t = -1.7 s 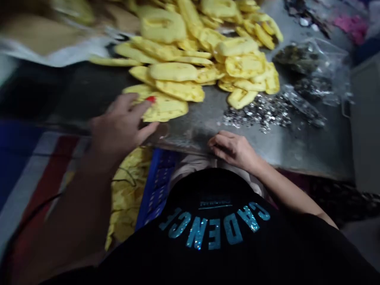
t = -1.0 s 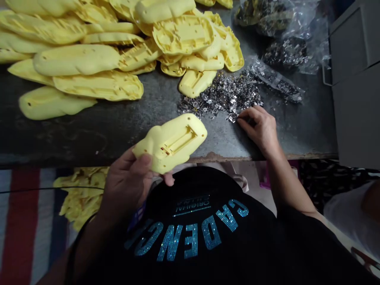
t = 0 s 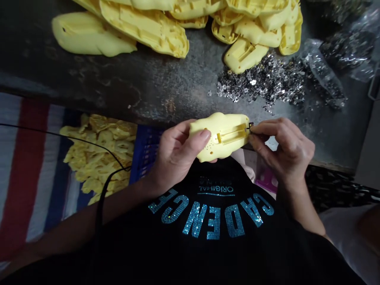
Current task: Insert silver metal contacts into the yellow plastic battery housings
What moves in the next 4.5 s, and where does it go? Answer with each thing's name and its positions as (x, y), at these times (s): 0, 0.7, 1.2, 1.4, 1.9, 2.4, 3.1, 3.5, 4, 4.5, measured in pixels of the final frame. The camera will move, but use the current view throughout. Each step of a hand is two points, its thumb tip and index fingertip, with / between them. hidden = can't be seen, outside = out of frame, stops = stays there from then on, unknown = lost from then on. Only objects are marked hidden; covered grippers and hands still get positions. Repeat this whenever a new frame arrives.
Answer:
yellow plastic battery housing: (220, 135) (218, 135) (219, 135) (219, 135) (229, 140) (247, 160) (253, 165) (232, 160) (229, 129) (200, 151)
left hand: (211, 130)/(214, 130) (210, 131)/(213, 128) (209, 130)/(216, 128) (209, 130)/(214, 127) (229, 168)/(228, 149) (223, 209)/(261, 143) (242, 197)/(250, 169) (234, 169)/(231, 158) (219, 152)/(213, 153) (196, 140)/(178, 148)
right hand: (253, 135)/(249, 135) (254, 137)/(244, 131) (257, 139)/(243, 127) (257, 139)/(242, 128) (242, 137)/(244, 121) (257, 149)/(266, 131) (262, 164)/(281, 135) (242, 157)/(248, 134) (244, 152)/(246, 125) (247, 111)/(245, 110)

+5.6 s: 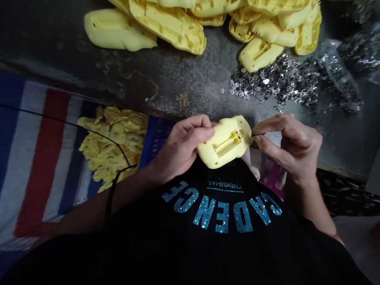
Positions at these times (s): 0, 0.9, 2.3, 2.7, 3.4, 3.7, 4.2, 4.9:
yellow plastic battery housing: (224, 142) (226, 143) (258, 142) (210, 138) (205, 127) (207, 129) (216, 132) (219, 134)
small silver metal contact: (256, 135) (240, 136) hidden hidden hidden hidden hidden hidden
small silver metal contact: hidden hidden hidden hidden (248, 100) (251, 125) (249, 136) (247, 144)
left hand: (220, 132)/(203, 140) (222, 135)/(209, 142) (254, 171)/(252, 154) (204, 154)/(218, 113) (191, 133)/(209, 103) (195, 131)/(212, 104) (206, 135)/(220, 106) (213, 136)/(225, 110)
right hand: (254, 138)/(254, 137) (248, 146)/(237, 145) (253, 146)/(274, 120) (248, 114)/(246, 107) (254, 105)/(247, 103) (257, 123)/(251, 124) (253, 134)/(249, 135) (249, 146)/(246, 143)

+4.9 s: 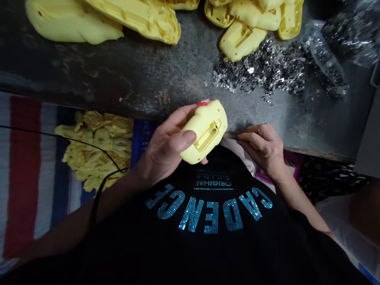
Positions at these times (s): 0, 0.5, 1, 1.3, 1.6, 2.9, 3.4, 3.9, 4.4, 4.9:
yellow plastic battery housing: (204, 131) (210, 142) (211, 143) (211, 142) (210, 141) (228, 140) (185, 131) (43, 154) hidden hidden
yellow plastic battery housing: (138, 17) (138, 17) (138, 17) (138, 17) (138, 17) (138, 17) (138, 17) (147, 14) (178, 85) (204, 120)
small silver metal contact: (237, 139) (225, 132) (221, 133) (221, 133) (218, 133) hidden hidden hidden hidden hidden
left hand: (196, 134)/(209, 105) (208, 134)/(219, 117) (207, 134)/(219, 118) (209, 135)/(219, 118) (209, 133)/(217, 116) (237, 177)/(231, 127) (196, 161)/(185, 143) (65, 170)/(45, 162) (137, 101)/(137, 62) (192, 113)/(181, 117)
right hand: (240, 140)/(236, 138) (227, 140)/(229, 134) (219, 144)/(226, 127) (215, 138)/(231, 130) (211, 139)/(228, 128) (227, 144)/(243, 112) (192, 135)/(183, 91) (172, 42)/(173, 38) (211, 94)/(214, 96) (275, 111)/(270, 112)

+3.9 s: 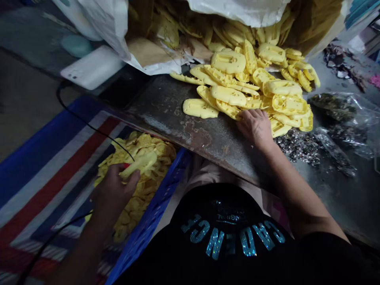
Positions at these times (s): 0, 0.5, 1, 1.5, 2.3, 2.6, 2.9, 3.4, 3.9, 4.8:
yellow plastic battery housing: (232, 110) (256, 154) (253, 171) (269, 182) (268, 188) (269, 189) (270, 190) (270, 189) (270, 190) (280, 192)
small silver metal contact: hidden hidden (298, 170) (294, 175) (281, 177) (283, 178) (281, 177) (284, 180) (282, 181) hidden
left hand: (143, 179)/(135, 170) (233, 156)/(228, 133) (253, 167)/(243, 167) (268, 178)/(253, 176) (264, 186)/(251, 183) (266, 185)/(252, 184) (268, 186)/(253, 185) (271, 186)/(252, 182) (269, 190)/(254, 186) (278, 211)/(281, 193)
right hand: (238, 121)/(238, 119) (272, 162)/(266, 159) (300, 174)/(296, 174) (294, 180)/(294, 178) (284, 183)/(280, 181) (286, 185)/(281, 183) (286, 185)/(280, 182) (288, 186)/(283, 178) (283, 183)/(283, 173) (284, 188)/(292, 178)

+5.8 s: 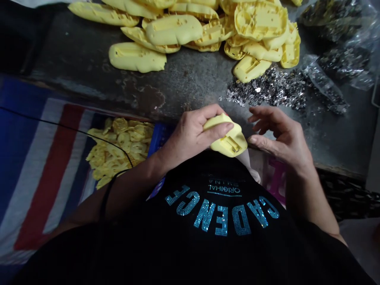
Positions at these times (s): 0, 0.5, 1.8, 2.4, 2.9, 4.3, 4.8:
yellow plastic battery housing: (226, 136) (216, 136) (224, 143) (226, 150) (227, 151) (232, 147) (234, 140)
small silver metal contact: hidden hidden (241, 136) (241, 143) (237, 143) hidden hidden
left hand: (235, 124)/(225, 127) (211, 141)/(210, 137) (227, 138)/(222, 145) (233, 144)/(231, 147) (233, 142)/(232, 147) (242, 147)/(229, 149) (237, 156)/(236, 151)
right hand: (241, 144)/(246, 117) (233, 142)/(235, 130) (244, 137)/(244, 134) (242, 152)/(248, 139) (236, 150)/(246, 134) (232, 144)/(235, 123) (238, 142)/(244, 122)

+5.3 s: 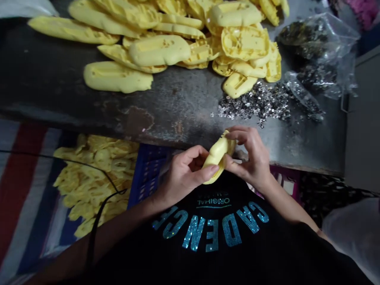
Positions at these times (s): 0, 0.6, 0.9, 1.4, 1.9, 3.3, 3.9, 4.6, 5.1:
yellow plastic battery housing: (218, 157) (212, 154) (206, 149) (208, 146) (212, 148) (211, 145) (214, 153) (216, 155) (217, 153)
small silver metal contact: hidden hidden hidden hidden hidden (242, 132) (228, 145) (228, 147) (226, 149)
left hand: (221, 171)/(212, 161) (208, 157)/(218, 131) (192, 140)/(218, 137) (190, 136)/(224, 143) (196, 136)/(227, 138) (195, 130)/(225, 138) (203, 133)/(231, 146) (209, 131)/(237, 139) (209, 129)/(237, 139)
right hand: (225, 155)/(226, 141) (260, 126)/(259, 121) (257, 122)/(254, 114) (253, 127)/(253, 126) (254, 128)/(252, 130) (243, 137)/(240, 132) (236, 148)/(229, 148) (235, 152)/(225, 151) (242, 149)/(232, 146)

